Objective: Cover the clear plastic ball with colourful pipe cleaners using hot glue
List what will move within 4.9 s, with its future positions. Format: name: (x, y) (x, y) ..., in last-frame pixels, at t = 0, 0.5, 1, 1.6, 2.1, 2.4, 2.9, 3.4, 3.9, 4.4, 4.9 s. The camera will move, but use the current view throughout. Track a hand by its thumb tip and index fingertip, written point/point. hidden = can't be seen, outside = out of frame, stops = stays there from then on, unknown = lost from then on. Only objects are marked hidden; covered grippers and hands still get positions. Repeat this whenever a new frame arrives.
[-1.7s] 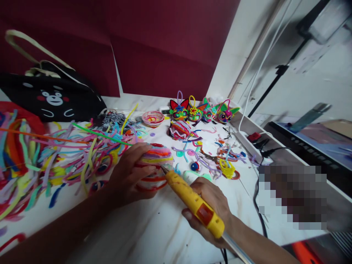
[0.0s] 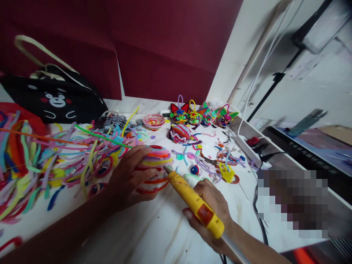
clear plastic ball with pipe cleaner stripes: (153, 169) (153, 168) (154, 170) (152, 167) (141, 156) (139, 153) (139, 154) (143, 156) (145, 160) (148, 161) (149, 163)
yellow hot glue gun: (196, 203) (197, 199) (197, 206) (197, 199) (188, 204) (159, 229) (152, 215) stops
long purple pipe cleaner: (195, 156) (195, 156) (195, 156) (195, 156) (195, 156) (195, 156) (195, 156) (188, 152) (205, 156) (217, 158) (235, 221)
left hand: (153, 185)/(156, 175) (155, 184)/(154, 173) (156, 186)/(156, 176) (156, 181)/(151, 173) (154, 170)/(138, 145) (154, 172)/(133, 139) (154, 169)/(134, 141) (156, 171)/(140, 150) (154, 170)/(143, 151) (158, 176)/(143, 155) (160, 182)/(145, 159)
right hand: (181, 210)/(191, 202) (184, 208)/(193, 203) (186, 210)/(194, 207) (188, 204)/(194, 202) (183, 211)/(187, 207) (159, 243)/(165, 219) (186, 197)/(180, 192) (184, 154)/(183, 151) (189, 141)/(187, 140) (219, 142)/(212, 146) (244, 234)/(227, 241)

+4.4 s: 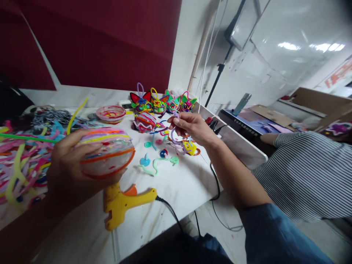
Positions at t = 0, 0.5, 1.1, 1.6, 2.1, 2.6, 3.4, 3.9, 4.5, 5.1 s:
clear plastic ball with pipe cleaner stripes: (107, 153) (109, 155) (112, 156) (111, 156) (112, 157) (113, 158) (116, 160) (116, 161) (117, 162) (119, 163)
long purple pipe cleaner: (173, 133) (196, 181) (197, 185) (197, 162) (205, 180) (197, 184) (187, 182) (162, 188) (184, 174) (183, 172)
left hand: (122, 167)/(98, 147) (126, 171)/(102, 152) (128, 172)/(113, 152) (126, 175)/(108, 151) (126, 174)/(110, 152) (125, 171)/(112, 154) (124, 172)/(113, 158) (127, 174)/(114, 158) (123, 174)/(113, 160) (127, 176)/(118, 163)
right hand: (171, 119)/(170, 126) (202, 188)/(192, 197) (192, 163)/(191, 161) (191, 164)/(193, 172) (188, 163)/(186, 166) (178, 150)/(172, 160) (157, 147)/(156, 155) (145, 149)/(146, 146) (155, 147)/(157, 154) (147, 139)/(144, 145)

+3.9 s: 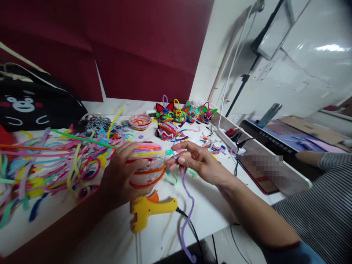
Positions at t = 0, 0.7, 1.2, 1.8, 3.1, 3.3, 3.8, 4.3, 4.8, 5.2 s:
long purple pipe cleaner: (190, 199) (209, 187) (210, 186) (187, 187) (186, 195) (186, 195) (186, 197) (186, 197) (191, 199) (192, 199)
left hand: (152, 178)/(146, 163) (150, 177)/(145, 164) (153, 180)/(147, 167) (154, 181)/(150, 168) (154, 181)/(152, 166) (153, 181)/(152, 166) (153, 179)/(154, 166) (151, 178)/(152, 165) stops
right hand: (177, 158)/(173, 154) (181, 156)/(181, 162) (175, 148)/(171, 153) (163, 159)/(162, 159) (158, 160)/(155, 164) (158, 160)/(154, 163) (161, 161)/(154, 165) (165, 161)/(155, 162) (168, 160)/(161, 165) (166, 162)/(158, 163)

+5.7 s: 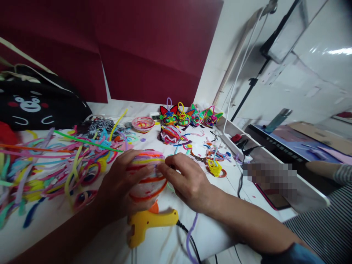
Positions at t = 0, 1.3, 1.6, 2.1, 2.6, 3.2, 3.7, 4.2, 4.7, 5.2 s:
long purple pipe cleaner: (195, 221) (160, 168) (160, 167) (156, 162) (159, 163) (160, 162) stops
left hand: (153, 188)/(151, 169) (151, 189)/(150, 167) (151, 188)/(150, 164) (149, 188)/(144, 162) (144, 187)/(140, 162) (149, 193)/(139, 158) (146, 193)/(141, 158) (146, 190)/(139, 158) (145, 190)/(139, 161) (147, 194)/(139, 162)
right hand: (166, 173)/(158, 172) (176, 169)/(166, 171) (175, 171)/(164, 172) (174, 170)/(158, 167) (175, 168)/(164, 165) (177, 169)/(164, 168) (175, 168)/(164, 167) (175, 173)/(164, 165) (176, 174)/(164, 165) (177, 175)/(164, 167)

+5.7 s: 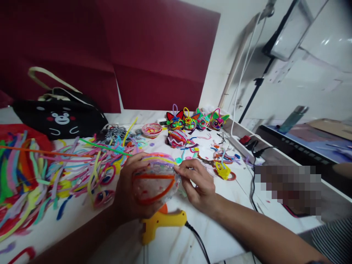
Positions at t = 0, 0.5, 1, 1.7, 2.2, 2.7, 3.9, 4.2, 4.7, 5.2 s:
clear plastic ball with pipe cleaner stripes: (155, 178) (154, 179) (155, 179) (156, 181) (157, 181) (156, 178) (157, 180) (160, 176) (165, 175) (165, 178)
long purple pipe cleaner: (167, 166) (166, 166) (167, 166) (166, 166) (162, 168) (170, 166) (179, 173) (179, 168) (180, 166) (176, 171)
left hand: (160, 196)/(147, 163) (159, 196)/(150, 165) (156, 198)/(148, 163) (159, 200)/(152, 169) (160, 199)/(154, 169) (156, 201)/(147, 161) (151, 208)/(142, 161) (153, 200)/(147, 159) (161, 199)/(153, 162) (160, 197)/(161, 160)
right hand: (185, 174)/(171, 170) (185, 175)/(170, 170) (185, 176)/(170, 168) (185, 176)/(167, 168) (183, 176)/(162, 165) (182, 171)/(176, 171) (179, 178)/(170, 159) (179, 173)/(171, 156) (181, 170)/(176, 153) (176, 179)/(174, 156)

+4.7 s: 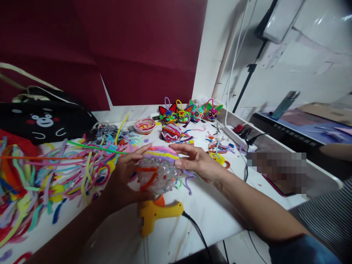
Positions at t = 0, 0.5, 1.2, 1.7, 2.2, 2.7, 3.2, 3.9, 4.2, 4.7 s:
long purple pipe cleaner: (173, 161) (169, 167) (162, 170) (163, 170) (163, 169) (164, 167) (163, 171) (163, 170) (163, 166) (163, 166)
left hand: (156, 195)/(144, 160) (156, 192)/(153, 157) (155, 193)/(159, 172) (156, 193)/(157, 173) (155, 191)/(155, 170) (155, 190)/(157, 170) (154, 190)/(161, 174) (155, 190)/(157, 174) (154, 188)/(153, 172) (156, 190)/(154, 170)
right hand: (173, 165)/(169, 149) (169, 174)/(167, 151) (167, 174)/(166, 153) (170, 174)/(166, 156) (172, 174)/(166, 154) (171, 170)/(167, 154) (169, 172)/(165, 156) (170, 170)/(167, 157) (173, 170)/(169, 155) (175, 165)/(178, 169)

